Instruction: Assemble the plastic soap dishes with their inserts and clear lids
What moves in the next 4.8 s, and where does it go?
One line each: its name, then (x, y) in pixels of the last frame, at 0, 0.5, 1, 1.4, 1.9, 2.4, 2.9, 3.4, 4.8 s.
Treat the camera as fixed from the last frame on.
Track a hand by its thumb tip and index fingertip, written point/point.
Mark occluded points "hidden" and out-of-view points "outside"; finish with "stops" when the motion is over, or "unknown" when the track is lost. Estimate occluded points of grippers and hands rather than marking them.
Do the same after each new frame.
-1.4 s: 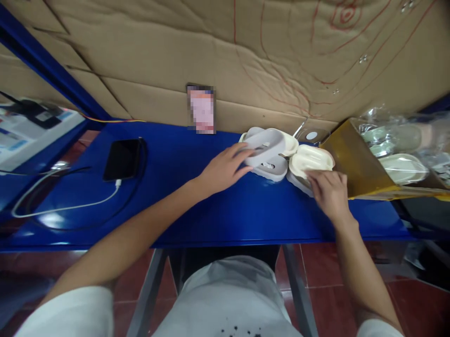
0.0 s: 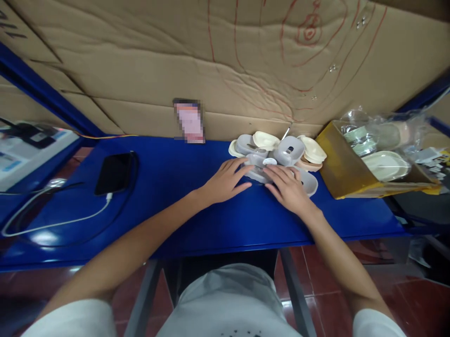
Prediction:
grey slotted insert: (259, 170) (261, 163) (238, 184) (221, 199) (221, 199) (221, 199) (215, 200) (218, 182) (221, 183)
grey slotted insert: (306, 183) (306, 183) (306, 183) (306, 183) (277, 193) (268, 194) (268, 194) (268, 194) (246, 212)
clear lid with sticker: hidden hidden (186, 197) (165, 195) (172, 189) stops
cream soap dish base: (266, 140) (266, 140) (266, 140) (266, 140) (266, 140) (266, 140) (259, 145) (235, 214) hidden
left hand: (250, 184)/(255, 168) (251, 191)/(256, 175) (184, 214)/(185, 202) (203, 211)/(205, 195) (211, 218)/(212, 212) (205, 218)/(204, 195) (214, 219)/(219, 208) (224, 212)/(231, 195) (233, 236)/(238, 227)
right hand: (268, 185)/(262, 171) (272, 176)/(268, 170) (250, 201)/(240, 196) (262, 193)/(250, 184) (280, 211)/(266, 200) (285, 175)/(279, 163) (264, 153)/(263, 149) (233, 240)/(222, 235) (263, 231)/(254, 222)

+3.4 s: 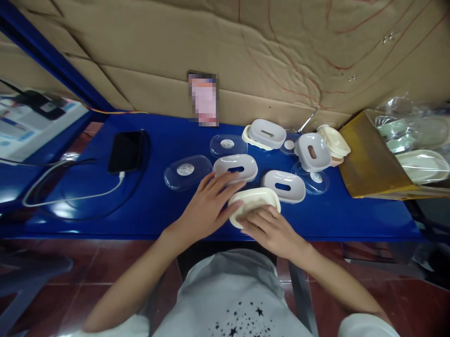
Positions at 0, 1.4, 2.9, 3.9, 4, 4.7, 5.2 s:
grey slotted insert: (283, 186) (260, 203) (251, 204) stops
clear lid with sticker: (312, 178) (312, 178) (291, 192) (254, 201) (254, 201) (254, 201) (261, 202)
cream soap dish base: (254, 206) hidden (251, 219) hidden hidden hidden hidden
left hand: (239, 201)/(246, 184) (245, 225)/(251, 217) (238, 226)/(245, 204) (238, 219)/(244, 207) stops
right hand: (245, 229)/(234, 223) (276, 223)/(268, 214) (301, 207)/(299, 194) (265, 223)/(260, 208) (265, 223)/(261, 208) stops

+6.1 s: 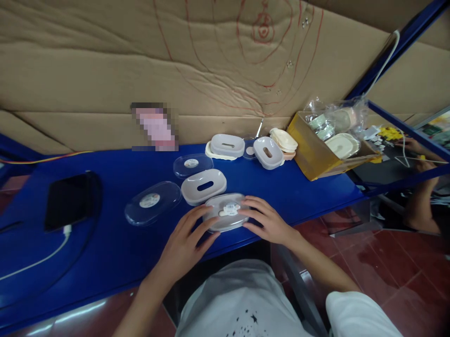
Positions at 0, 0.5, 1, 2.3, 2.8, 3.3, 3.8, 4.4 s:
grey slotted insert: (226, 213) (226, 212) (225, 212) (226, 209) (246, 197) (257, 179) (254, 187) (253, 193)
clear lid with sticker: (152, 202) (152, 202) (152, 202) (152, 202) (154, 203) (209, 208) (206, 209) (197, 206)
clear lid with sticker: (228, 210) (228, 210) (226, 210) (227, 205) (247, 196) (258, 177) (255, 185) (254, 191)
left hand: (215, 230)/(219, 220) (214, 230)/(219, 219) (212, 232)/(218, 219) (214, 229)/(221, 216) (156, 224)/(149, 209) (200, 230)/(204, 219) (200, 225)/(204, 210) (199, 221)/(192, 207)
right hand: (245, 225)/(237, 214) (244, 226)/(237, 214) (329, 152)/(320, 172) (265, 191)/(261, 189) (251, 205)/(246, 185) (263, 188)/(259, 171) (258, 202)/(254, 181) (261, 206)/(256, 185)

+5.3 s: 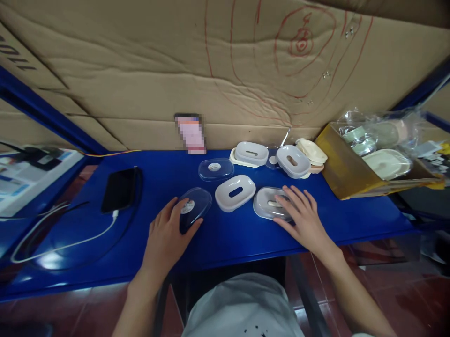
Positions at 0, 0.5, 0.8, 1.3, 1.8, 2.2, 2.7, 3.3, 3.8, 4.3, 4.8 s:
grey slotted insert: (236, 192) (236, 192) (236, 192) (242, 207) (226, 210) (224, 213) (217, 213) (222, 212) (231, 225) stops
grey slotted insert: (273, 204) (290, 199) (285, 202) stops
grey slotted insert: (252, 154) (252, 154) (252, 154) (252, 154) (251, 171) (242, 182) (243, 183) (243, 183) (243, 183) (242, 185) (244, 180)
clear lid with sticker: (192, 207) (199, 193) (183, 200) (178, 202) (178, 202) (178, 202) (178, 202) (178, 202) (178, 202) (180, 202) (224, 217)
clear lid with sticker: (274, 202) (289, 196) stops
cream soap dish base: (236, 159) (236, 159) (236, 159) (236, 159) (236, 159) (236, 159) (241, 154) (233, 239) (232, 243) stops
left hand: (197, 217)/(187, 200) (205, 205)/(195, 188) (190, 209)/(180, 195) (233, 228)/(237, 211) (217, 226)/(220, 218) (215, 229)/(217, 222) (212, 234)/(214, 226) (218, 234)/(219, 227) (226, 249)/(230, 240) (188, 217)/(183, 200) (218, 234)/(214, 219)
right hand: (277, 218)/(274, 196) (280, 204)/(275, 184) (247, 214)/(237, 200) (258, 177)/(251, 167) (259, 180)/(252, 178) (254, 191)/(244, 186) (252, 161)/(253, 160) (251, 243)/(245, 239) (252, 242)/(237, 234) (254, 195)/(248, 189) (258, 207)/(248, 187)

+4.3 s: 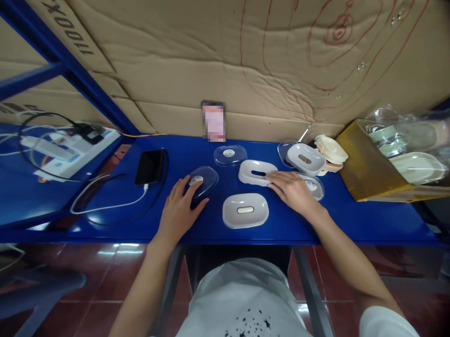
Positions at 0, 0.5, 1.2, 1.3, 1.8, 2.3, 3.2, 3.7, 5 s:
grey slotted insert: (245, 210) (245, 210) (251, 208) (251, 207) (252, 203) (244, 199) (186, 183) stops
grey slotted insert: (309, 189) (309, 189) (309, 189) (309, 189) (309, 189) (309, 189) (300, 189) (298, 188) (310, 188)
grey slotted insert: (258, 173) (261, 169) (261, 169) (261, 169) (261, 169) (261, 169) (249, 191) (245, 192) (224, 201)
grey slotted insert: (306, 159) (306, 159) (306, 159) (306, 159) (306, 159) (306, 159) (306, 159) (285, 152) (246, 176)
clear lid with sticker: (200, 183) (240, 199) (251, 205) (250, 204) (251, 201) (244, 197) (184, 180) stops
clear lid with sticker: (310, 186) (310, 186) (310, 186) (310, 186) (310, 186) (310, 186) (300, 187) (299, 187) (312, 186)
left hand: (206, 197)/(202, 181) (234, 214)/(231, 199) (245, 223)/(253, 204) (245, 223)/(254, 204) (247, 218)/(255, 199) (238, 213)/(247, 197) (250, 200)/(249, 186) (238, 209)/(242, 193) (217, 219)/(224, 205)
right hand: (269, 184)/(263, 178) (272, 195)/(265, 174) (264, 224)/(259, 206) (264, 224)/(260, 207) (266, 217)/(265, 194) (267, 205)/(259, 185) (288, 178)/(284, 169) (287, 164)/(281, 159) (315, 187)/(309, 176)

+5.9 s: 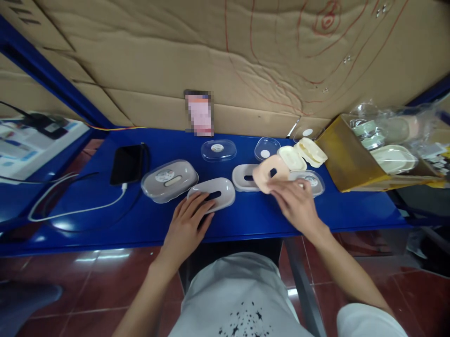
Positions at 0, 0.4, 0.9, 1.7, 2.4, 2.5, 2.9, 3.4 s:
grey slotted insert: (212, 195) (212, 195) (206, 191) (209, 196) (233, 212) (225, 209) (204, 191) (205, 191)
peach slotted insert: (271, 173) (258, 171) (255, 168) (255, 168) (255, 168) (255, 168) (257, 197) (246, 208)
cream soap dish base: (291, 158) (291, 158) (289, 150) (251, 210) (235, 224) hidden hidden hidden
left hand: (210, 214)/(216, 202) (210, 213)/(216, 202) (204, 212)/(209, 198) (206, 220)/(211, 205) (227, 232)/(234, 221) (221, 228)/(227, 216) (220, 216)/(230, 202) (232, 229)/(236, 217)
right hand: (278, 191)/(266, 183) (273, 181)/(267, 169) (287, 156)/(294, 148) (264, 231)/(243, 224) (250, 232)/(241, 216) (254, 221)/(246, 201) (252, 219)/(243, 215) (308, 147)/(314, 152)

